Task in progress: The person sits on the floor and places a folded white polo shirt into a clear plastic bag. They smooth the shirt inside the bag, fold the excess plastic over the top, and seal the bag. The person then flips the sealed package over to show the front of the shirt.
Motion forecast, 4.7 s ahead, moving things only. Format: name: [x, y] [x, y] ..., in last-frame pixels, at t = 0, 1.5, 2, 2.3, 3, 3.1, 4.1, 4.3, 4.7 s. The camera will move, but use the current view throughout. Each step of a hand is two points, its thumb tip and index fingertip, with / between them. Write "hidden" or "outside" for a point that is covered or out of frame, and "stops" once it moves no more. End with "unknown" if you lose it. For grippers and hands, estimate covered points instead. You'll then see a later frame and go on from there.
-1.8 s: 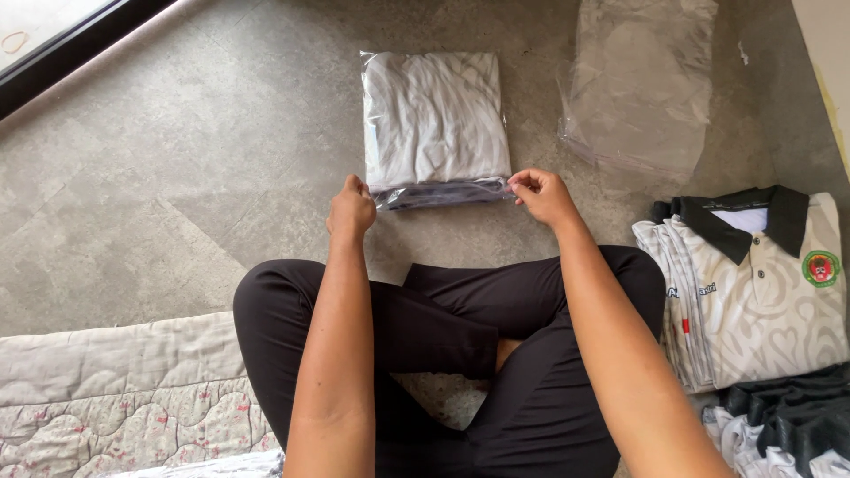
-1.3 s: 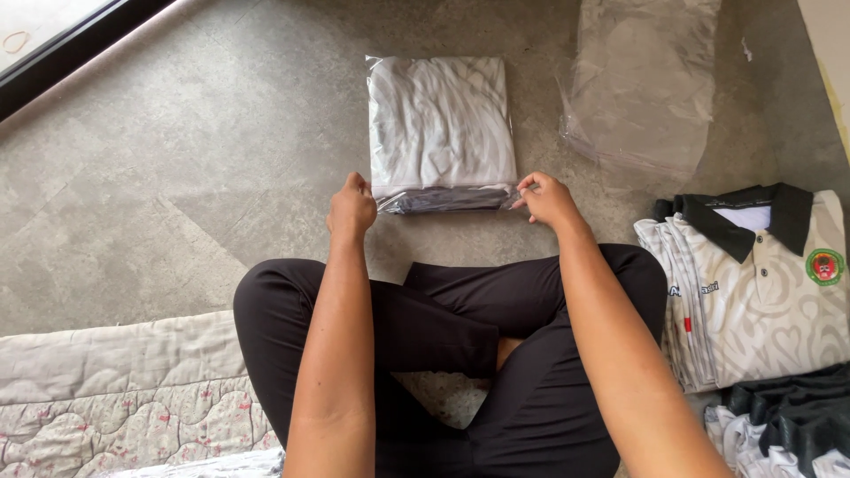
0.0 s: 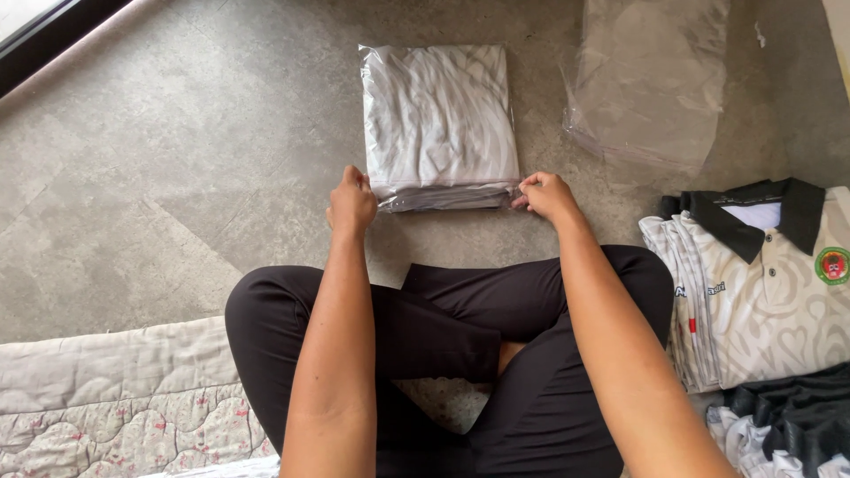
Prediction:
left hand: [364, 176]/[364, 183] [364, 179]/[364, 183] [362, 166]/[359, 188] [387, 185]/[370, 198] [371, 197]/[358, 198] [375, 196]/[359, 194] [416, 209]/[392, 184] [416, 212]/[391, 185] [404, 203]/[385, 180]
right hand: [522, 190]/[519, 190] [479, 212]/[479, 188] [481, 212]/[483, 188] [485, 211]/[489, 185] [484, 210]/[489, 184] [484, 211]/[489, 185] [494, 212]/[504, 178] [495, 205]/[503, 181] [500, 178]/[511, 164]

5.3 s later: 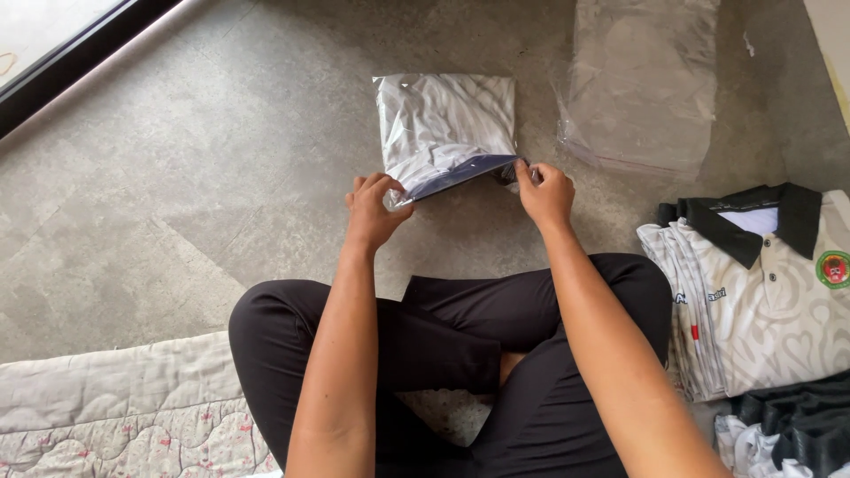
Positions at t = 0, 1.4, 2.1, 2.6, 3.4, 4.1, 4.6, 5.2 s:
white polo shirt in clear plastic bag: [446, 135] [431, 136] [450, 152] [449, 157] [451, 170] [451, 221] [449, 216] [449, 195]
left hand: [414, 210]/[401, 195] [378, 165]/[367, 182] [397, 189]/[389, 177] [390, 171]/[385, 183] [393, 180]/[382, 204] [377, 180]/[381, 201] [372, 158]/[372, 172] [389, 212]/[377, 202]
right hand: [515, 166]/[525, 177] [504, 176]/[515, 164] [525, 160]/[532, 160] [513, 168]/[526, 158] [517, 167]/[530, 158] [528, 177]/[529, 184] [529, 153]/[517, 161] [497, 191]/[513, 171]

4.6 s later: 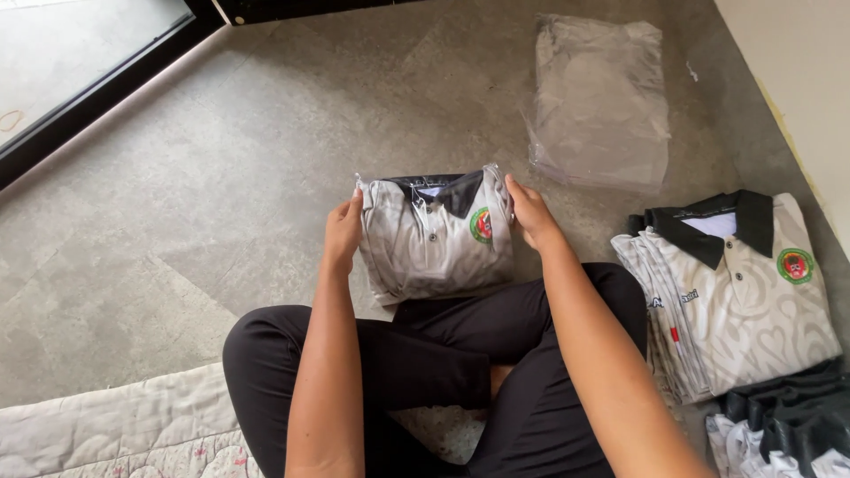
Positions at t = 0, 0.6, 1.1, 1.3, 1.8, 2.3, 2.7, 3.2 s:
white polo shirt in clear plastic bag: [433, 236] [434, 218] [432, 214] [431, 209] [426, 203] [428, 205] stops
left hand: [358, 186]/[359, 200] [378, 237]/[366, 229] [407, 195]/[379, 181] [415, 175]/[386, 153] [412, 168]/[386, 143] [413, 172]/[387, 148] stops
right hand: [502, 174]/[492, 182] [478, 211]/[491, 193] [455, 196]/[473, 167] [443, 184]/[458, 153] [432, 174]/[447, 141] [433, 178]/[447, 146] stops

